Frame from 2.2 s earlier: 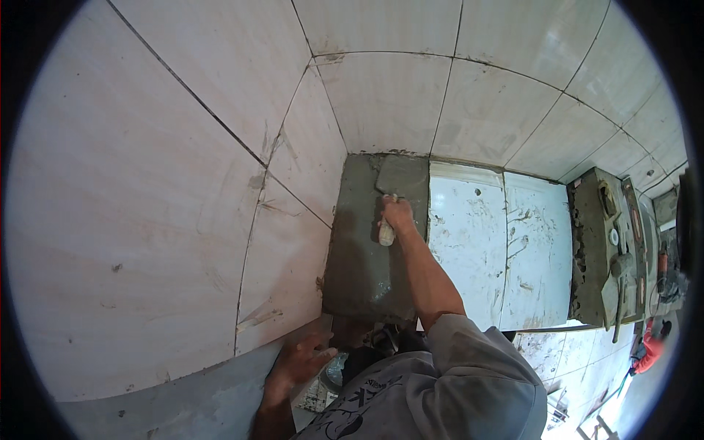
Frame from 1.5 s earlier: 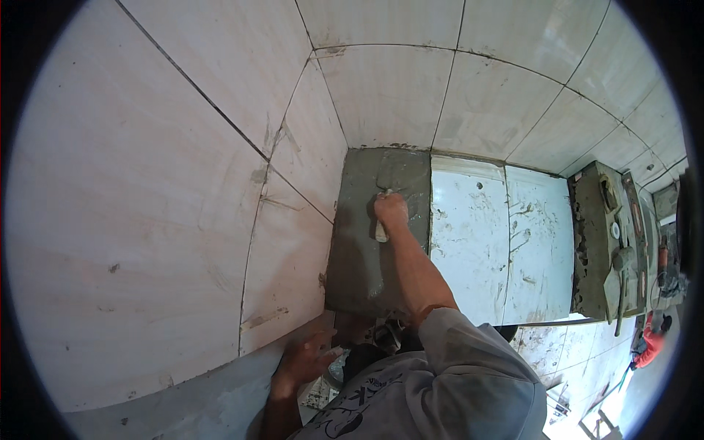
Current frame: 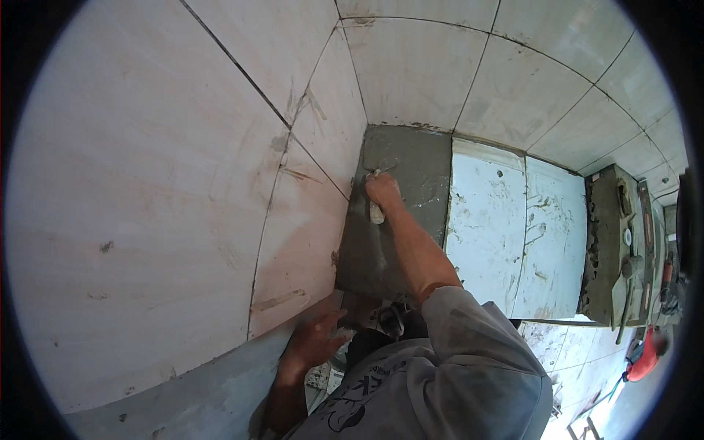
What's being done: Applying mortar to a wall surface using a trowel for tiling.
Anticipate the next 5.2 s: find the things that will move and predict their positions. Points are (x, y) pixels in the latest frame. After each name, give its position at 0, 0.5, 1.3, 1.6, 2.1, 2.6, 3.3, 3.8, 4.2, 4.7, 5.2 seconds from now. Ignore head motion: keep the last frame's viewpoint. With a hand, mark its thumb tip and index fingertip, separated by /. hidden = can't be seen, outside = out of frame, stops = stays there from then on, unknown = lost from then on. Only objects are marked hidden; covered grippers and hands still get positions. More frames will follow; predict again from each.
steel trowel with wooden handle: (377, 172) (414, 191) (392, 177) (373, 212) (427, 207) (415, 205) (389, 191) (375, 245) (398, 308) (392, 382) (392, 362)
left hand: (351, 336)/(340, 315) (347, 335)/(338, 314) (349, 333)/(339, 312) (347, 334)/(338, 314) (344, 333)/(336, 314) (346, 331)/(338, 315) (347, 333)/(338, 313) (343, 332)/(330, 320) (356, 372)/(347, 357) (371, 424)/(370, 418) (398, 411)/(398, 406)
right hand: (370, 175)/(374, 183) (407, 200)/(413, 210) (385, 181)/(389, 192) (367, 220)/(377, 226) (422, 216)/(427, 225) (409, 212)/(412, 222) (385, 198)/(393, 207) (373, 253)/(384, 259) (398, 324)/(409, 316) (397, 395)/(405, 380) (407, 373)/(407, 359)

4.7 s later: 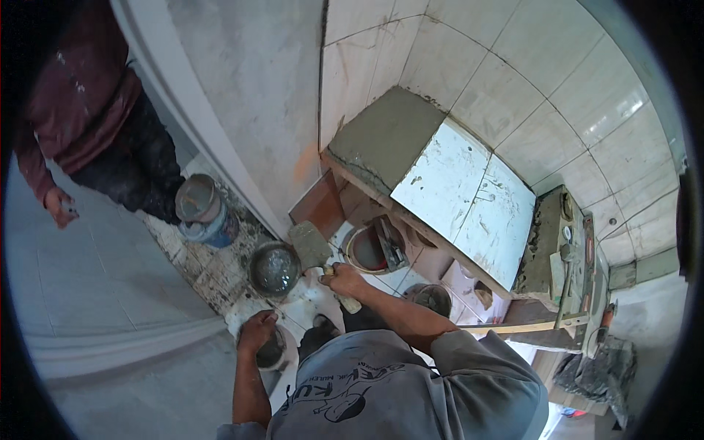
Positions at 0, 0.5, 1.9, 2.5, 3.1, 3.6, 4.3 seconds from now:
steel trowel with wooden handle: (322, 264) (323, 268) (293, 268) (296, 271) (337, 247) (389, 158) (392, 147)
left hand: (273, 317)/(273, 315) (303, 329)/(304, 329) (348, 343)/(358, 338) (345, 343)/(354, 338) (289, 339)/(295, 337) (293, 286)/(298, 286) (331, 240)/(331, 246)
right hand: (322, 279)/(334, 274) (332, 283)/(338, 272) (304, 263)/(305, 262) (301, 275)/(298, 270) (353, 263)/(350, 261) (401, 172)/(402, 170) (404, 161)/(409, 158)

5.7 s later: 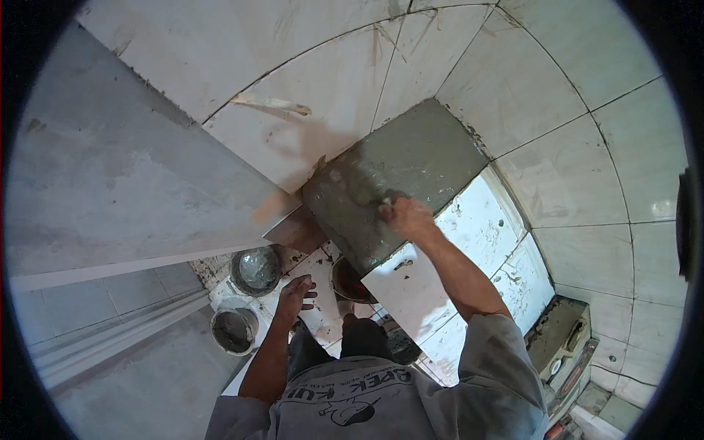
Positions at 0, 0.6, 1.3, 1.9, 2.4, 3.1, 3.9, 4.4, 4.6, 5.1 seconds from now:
steel trowel with wooden handle: (380, 198) (449, 140) (383, 189) (347, 223) (352, 220) (353, 217) (378, 230) (375, 258) (384, 215) (394, 237)
left hand: (308, 280)/(309, 278) (294, 289)/(296, 287) (305, 287)/(309, 284) (273, 297)/(278, 294) (272, 295)/(276, 292) (278, 298)/(281, 294) (286, 296)/(289, 294) (289, 298)/(291, 294) (288, 300)/(291, 297) (303, 303)/(306, 302)
right hand: (382, 207)/(395, 208) (450, 149)/(456, 158) (394, 192)/(400, 204) (349, 228)/(356, 234) (355, 225)/(371, 220) (359, 223)/(369, 235) (383, 241)/(388, 247) (384, 268)/(393, 267) (396, 229)/(400, 235) (400, 244)/(409, 235)

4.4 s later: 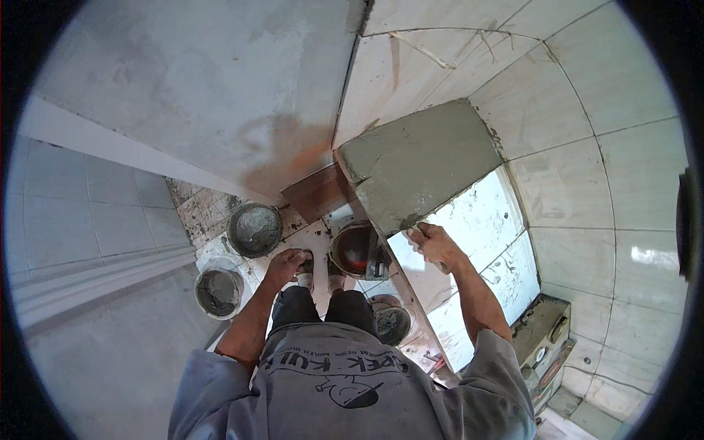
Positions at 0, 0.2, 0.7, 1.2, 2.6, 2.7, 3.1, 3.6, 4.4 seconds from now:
steel trowel with wooden handle: (403, 222) (418, 185) (420, 207) (423, 179) (431, 200) (425, 196) (402, 160) (420, 201) (406, 185)
left hand: (302, 255)/(302, 252) (302, 256)/(302, 255) (318, 261)/(318, 262) (326, 259)/(323, 259) (326, 260)/(322, 260) (324, 261)/(320, 261) (325, 258)/(323, 258) stops
right hand: (412, 231)/(416, 234) (428, 198)/(428, 205) (426, 214)/(432, 209) (438, 185)/(444, 182) (447, 202)/(452, 191) (441, 198)/(446, 185) (414, 165)/(422, 156) (430, 203)/(438, 193) (416, 187)/(427, 182)

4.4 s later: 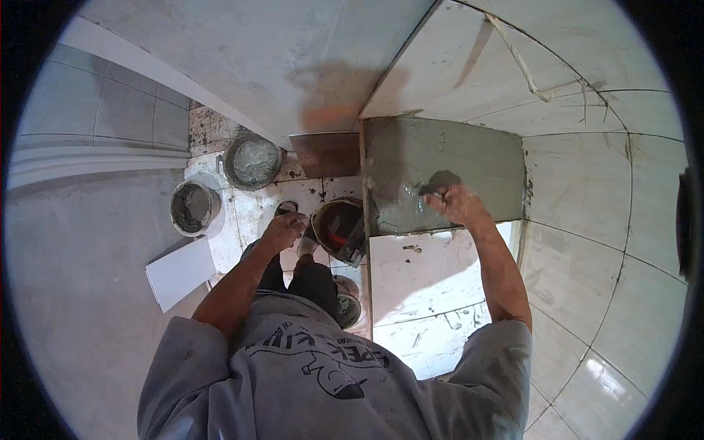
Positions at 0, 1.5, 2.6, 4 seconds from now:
steel trowel with wooden handle: (418, 191) (476, 203) (445, 177) (241, 164)
left hand: (304, 222)/(304, 221) (307, 222)/(305, 220) (296, 217)/(294, 215) (177, 220)/(183, 222)
right hand: (427, 198)/(440, 198) (474, 214)/(477, 226) (450, 187)/(456, 194) (234, 186)/(243, 180)

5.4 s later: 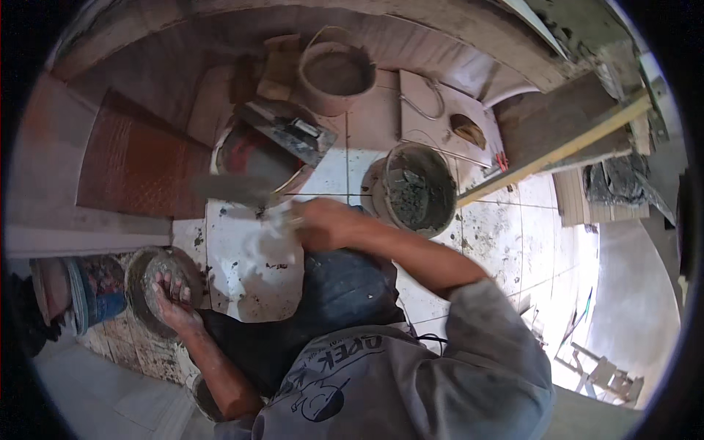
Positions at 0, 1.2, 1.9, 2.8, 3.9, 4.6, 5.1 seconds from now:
steel trowel with wooden handle: (264, 200) (413, 187) (410, 210) (417, 221) (487, 208) (443, 206) (437, 246)
left hand: (151, 286)/(157, 273) (394, 198)/(382, 206) (392, 188)/(379, 211) (373, 188)/(365, 204) (193, 293)/(215, 291) (351, 186)/(340, 195) (378, 192)/(367, 202)
right hand: (298, 236)/(292, 215) (418, 195)/(418, 192) (418, 217)/(415, 213) (423, 240)/(427, 243) (493, 228)/(485, 231) (452, 243)/(456, 234) (450, 264)/(451, 261)

